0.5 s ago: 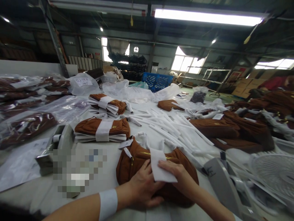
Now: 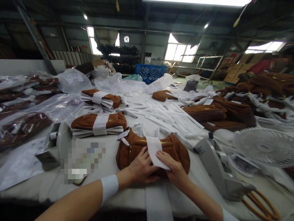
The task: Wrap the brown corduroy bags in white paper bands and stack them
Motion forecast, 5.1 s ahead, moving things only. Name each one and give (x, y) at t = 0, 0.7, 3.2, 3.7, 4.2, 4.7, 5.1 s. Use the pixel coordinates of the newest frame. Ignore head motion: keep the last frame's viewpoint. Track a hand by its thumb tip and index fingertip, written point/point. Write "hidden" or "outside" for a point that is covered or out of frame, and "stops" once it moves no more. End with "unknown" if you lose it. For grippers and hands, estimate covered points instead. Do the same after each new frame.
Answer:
white padding sheet: hidden hidden hidden hidden (195, 214) (147, 190) (154, 175)
left hand: (158, 177)/(162, 165) (152, 176)/(156, 159) unknown
right hand: (167, 164)/(156, 154) (167, 171)/(154, 157) (221, 129)/(217, 130) unknown

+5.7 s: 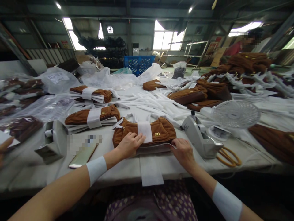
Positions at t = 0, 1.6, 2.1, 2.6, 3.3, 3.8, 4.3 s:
white wrapped strap: hidden hidden (171, 97) (163, 167) (153, 152) (150, 148) (154, 148)

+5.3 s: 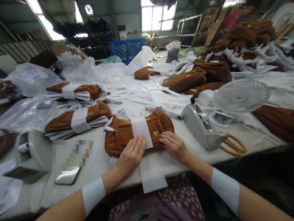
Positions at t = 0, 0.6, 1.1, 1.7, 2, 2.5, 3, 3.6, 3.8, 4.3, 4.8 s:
left hand: (139, 149)/(145, 141) (137, 148)/(144, 141) (138, 151)/(145, 145) (141, 154)/(146, 148) (138, 153)/(143, 145) (141, 148)/(140, 148) (139, 143)/(139, 147) (139, 142)/(140, 143) (138, 142)/(140, 143) (137, 140)/(137, 140) (151, 152)/(149, 139)
right hand: (163, 142)/(158, 141) (152, 147)/(144, 146) (172, 177)/(152, 166) (149, 162)/(138, 163) (144, 143)/(139, 144) (145, 137)/(145, 139) (146, 136)/(146, 137) (146, 137)/(149, 141) (146, 136)/(149, 139) (146, 134)/(148, 135) (146, 134)/(151, 136)

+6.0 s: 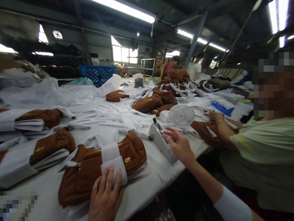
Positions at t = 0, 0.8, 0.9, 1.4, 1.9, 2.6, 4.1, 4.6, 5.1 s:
brown corduroy bag: (105, 169) (104, 170) (103, 170) (104, 169) (106, 162) (105, 163) (103, 168) stops
piece of clear tape: hidden (171, 135) (174, 137) (179, 151) (169, 150) (98, 160) hidden hidden hidden
piece of clear tape: hidden hidden hidden hidden hidden hidden (173, 132) (170, 139) (175, 144)
left hand: (121, 185)/(120, 170) (121, 186)/(121, 170) (121, 186)/(121, 171) (119, 186)/(120, 171) (116, 181)/(117, 167) (116, 178)/(117, 167) (117, 181)/(121, 169) stops
right hand: (164, 136)/(163, 129) (170, 140)/(171, 132) (174, 140)/(174, 133) (177, 152)/(178, 153) (170, 154)/(170, 153) (107, 156)/(107, 164) (171, 129)/(174, 134) (171, 140)/(176, 143) unknown

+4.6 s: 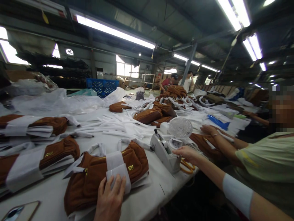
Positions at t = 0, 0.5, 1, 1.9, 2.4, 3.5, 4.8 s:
brown corduroy bag: (108, 175) (108, 176) (109, 174) (108, 175) (112, 170) (111, 168) (117, 159)
white paper band: (117, 168) (117, 169) (117, 168) (117, 169) (116, 167) (115, 165) (115, 158)
piece of clear tape: (171, 150) (175, 155) (180, 161) (186, 172) (150, 170) (118, 159) (116, 164)
left hand: (121, 190)/(126, 178) (121, 191)/(126, 179) (120, 190)/(125, 179) (121, 191)/(125, 178) (121, 186)/(124, 175) (120, 185)/(123, 173) (116, 175)/(120, 165)

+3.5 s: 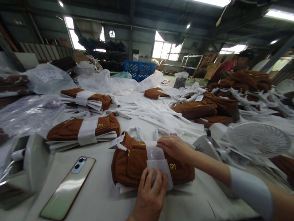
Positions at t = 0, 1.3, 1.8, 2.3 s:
brown corduroy bag: (153, 163) (156, 153) (158, 156) (160, 159)
white paper band: (157, 161) (154, 151) (154, 156) (155, 161)
left hand: (164, 187)/(166, 175) (154, 169)/(159, 161) unknown
right hand: (157, 144)/(158, 146) (161, 165)/(155, 154) unknown

